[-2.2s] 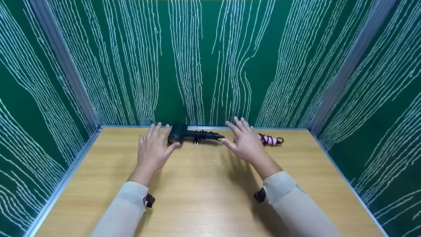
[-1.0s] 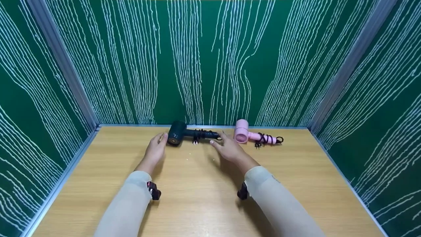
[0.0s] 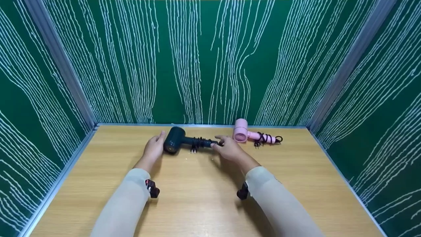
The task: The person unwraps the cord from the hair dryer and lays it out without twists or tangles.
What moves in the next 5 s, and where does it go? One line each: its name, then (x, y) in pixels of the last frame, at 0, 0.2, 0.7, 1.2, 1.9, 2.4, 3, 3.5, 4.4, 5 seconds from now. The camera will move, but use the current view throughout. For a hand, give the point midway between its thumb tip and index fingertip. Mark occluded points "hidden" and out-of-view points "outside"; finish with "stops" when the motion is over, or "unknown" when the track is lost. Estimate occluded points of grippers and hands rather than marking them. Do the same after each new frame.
dark green hair dryer with black cord: (186, 141) (185, 148) (187, 154) (186, 153) (189, 153) (194, 152) (199, 155) (200, 155) (196, 152) (190, 145)
left hand: (172, 133) (172, 138) (181, 142) (184, 143) (188, 143) (193, 139) (200, 141) (198, 141) (193, 139) (184, 135)
right hand: (221, 140) (219, 146) (213, 150) (206, 152) (208, 152) (213, 149) (215, 149) (216, 140) (212, 139) (212, 150)

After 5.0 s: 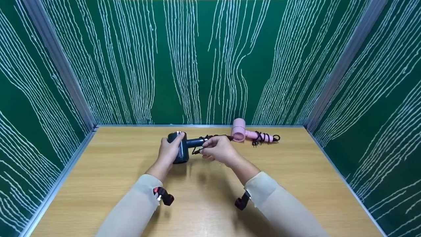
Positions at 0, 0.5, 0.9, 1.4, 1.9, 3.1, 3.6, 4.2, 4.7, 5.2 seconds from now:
dark green hair dryer with black cord: (189, 144) (190, 139) (192, 139) (195, 144) (195, 149) (193, 153) (192, 151) (189, 147) (187, 144) (187, 143)
left hand: (183, 134) (182, 130) (185, 130) (190, 133) (193, 136) (191, 140) (189, 139) (185, 137) (180, 136) (178, 135)
right hand: (210, 149) (211, 154) (214, 155) (218, 155) (226, 153) (230, 135) (226, 134) (219, 140) (217, 147) (218, 153)

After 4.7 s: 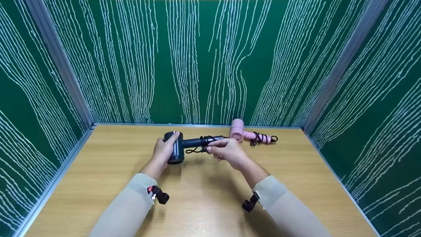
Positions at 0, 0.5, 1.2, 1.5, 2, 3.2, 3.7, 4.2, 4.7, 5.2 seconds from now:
dark green hair dryer with black cord: (186, 144) (186, 142) (189, 142) (193, 144) (193, 147) (192, 153) (191, 152) (189, 150) (187, 148) (185, 144)
left hand: (179, 135) (178, 134) (182, 133) (187, 135) (189, 136) (190, 139) (188, 139) (184, 139) (180, 138) (177, 136)
right hand: (216, 147) (216, 153) (221, 153) (222, 152) (227, 150) (234, 136) (234, 134) (231, 133) (228, 135) (226, 140)

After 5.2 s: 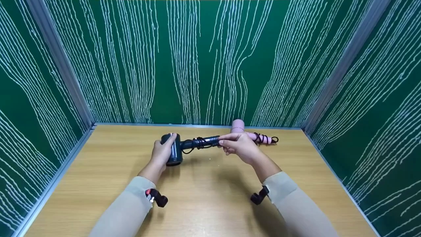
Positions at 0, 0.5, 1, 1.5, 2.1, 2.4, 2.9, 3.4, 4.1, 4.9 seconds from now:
dark green hair dryer with black cord: (185, 145) (184, 143) (184, 142) (187, 144) (190, 146) (190, 149) (191, 153) (189, 154) (185, 150) (182, 144)
left hand: (177, 136) (174, 135) (173, 134) (178, 135) (184, 136) (185, 138) (187, 140) (183, 140) (179, 139) (172, 136)
right hand: (227, 141) (226, 147) (226, 150) (228, 151) (234, 150) (239, 147) (240, 139) (238, 131) (233, 128) (228, 137)

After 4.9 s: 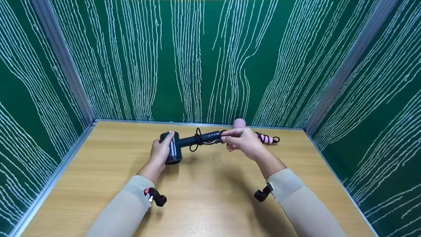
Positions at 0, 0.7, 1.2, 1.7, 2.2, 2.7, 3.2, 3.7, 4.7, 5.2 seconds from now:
dark green hair dryer with black cord: (184, 142) (184, 140) (185, 139) (188, 142) (189, 147) (189, 150) (190, 151) (188, 151) (184, 148) (182, 144)
left hand: (174, 135) (173, 132) (176, 132) (180, 134) (184, 137) (184, 137) (184, 138) (184, 138) (177, 135) (173, 135)
right hand: (230, 136) (232, 148) (235, 151) (239, 148) (243, 144) (246, 137) (248, 131) (249, 125) (246, 114) (243, 117)

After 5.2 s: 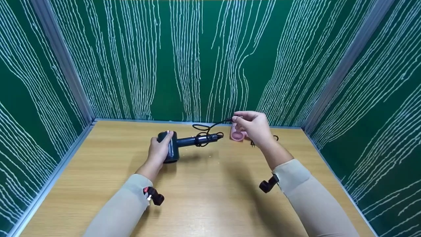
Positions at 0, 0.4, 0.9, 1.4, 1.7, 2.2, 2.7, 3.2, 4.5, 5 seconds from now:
right hand: (242, 115) (241, 121) (242, 130) (242, 135) (244, 136) (245, 136) (246, 134) (247, 129) (249, 110) (251, 108)

